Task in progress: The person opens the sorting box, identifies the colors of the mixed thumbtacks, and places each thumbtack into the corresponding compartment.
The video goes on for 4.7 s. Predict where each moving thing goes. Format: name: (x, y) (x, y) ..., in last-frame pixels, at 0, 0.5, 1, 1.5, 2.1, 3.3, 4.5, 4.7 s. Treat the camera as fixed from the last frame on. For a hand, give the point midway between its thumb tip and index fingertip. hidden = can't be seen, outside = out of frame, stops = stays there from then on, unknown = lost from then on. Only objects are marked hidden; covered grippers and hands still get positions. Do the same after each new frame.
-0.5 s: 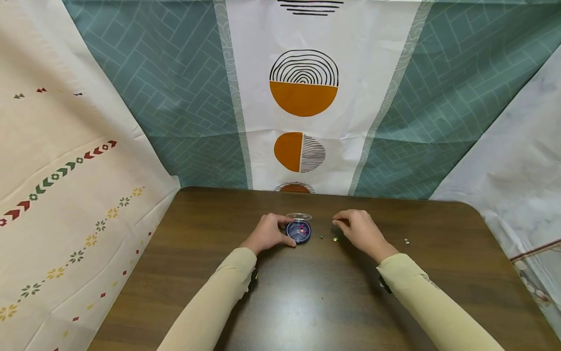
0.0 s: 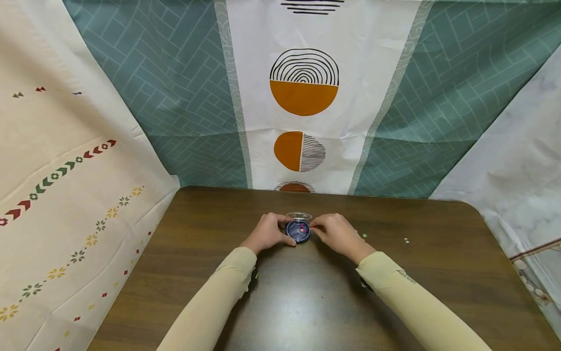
right hand: (309, 229) (301, 230) (302, 229) (303, 229) (320, 220) (359, 244) stops

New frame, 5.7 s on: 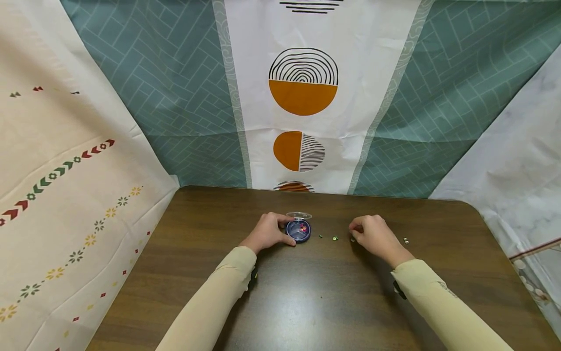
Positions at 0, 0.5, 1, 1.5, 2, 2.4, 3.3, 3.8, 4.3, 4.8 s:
red thumbtack: (351, 229) (315, 227) (302, 229) stops
right hand: (349, 233) (314, 230) (301, 231) (301, 231) (303, 230) (301, 230) (313, 229) (366, 225) (403, 240) (401, 244)

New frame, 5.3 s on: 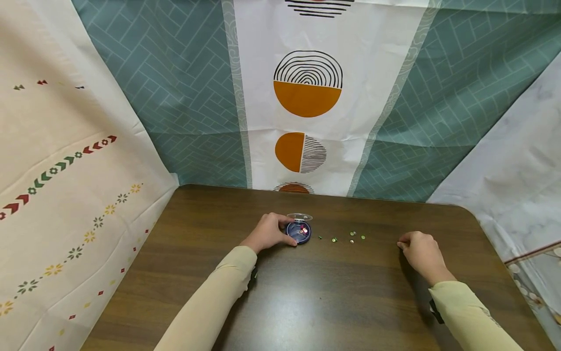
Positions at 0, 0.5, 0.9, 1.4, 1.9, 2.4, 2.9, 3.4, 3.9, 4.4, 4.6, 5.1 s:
white thumbtack: (399, 242) (398, 240) (397, 235) (360, 226) (313, 225) (295, 226) stops
right hand: (398, 245) (397, 242) (396, 237) (358, 227) (311, 227) (293, 229) (289, 228) (289, 227) (300, 226) (346, 216) (366, 215) (387, 227)

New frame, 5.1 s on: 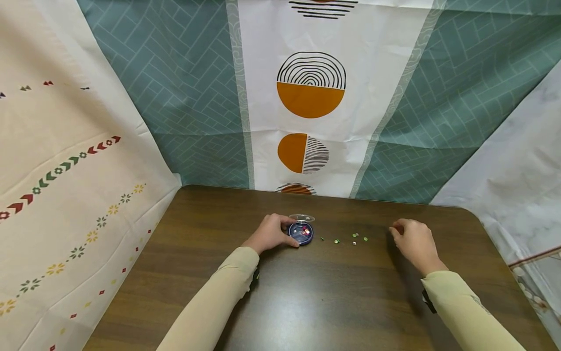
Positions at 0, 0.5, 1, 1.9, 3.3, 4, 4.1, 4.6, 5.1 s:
white thumbtack: hidden hidden (392, 242) (395, 242) (304, 228) (293, 227) hidden hidden hidden
right hand: (390, 229) (391, 241) (390, 243) (395, 245) (303, 229) (292, 229) stops

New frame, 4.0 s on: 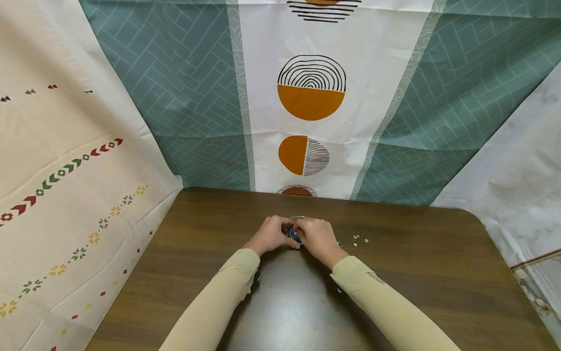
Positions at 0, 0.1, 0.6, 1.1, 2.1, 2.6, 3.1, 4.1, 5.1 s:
right hand: (293, 230) (292, 231) (292, 231) (292, 231) (323, 218) (355, 218) (359, 229) (357, 238) (357, 238)

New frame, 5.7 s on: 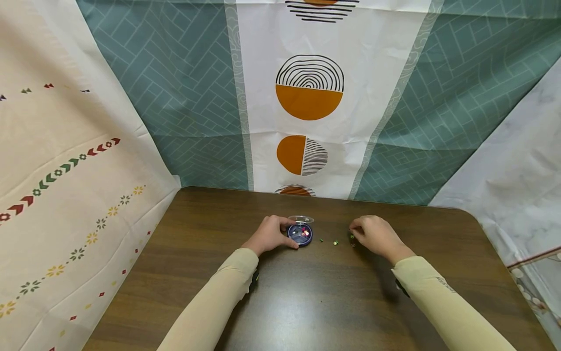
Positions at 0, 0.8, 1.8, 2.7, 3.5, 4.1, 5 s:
pale silvery thumbtack: (351, 229) (316, 227) (295, 229) stops
right hand: (349, 232) (315, 230) (292, 232) (292, 231) (295, 231) (322, 219) (350, 246)

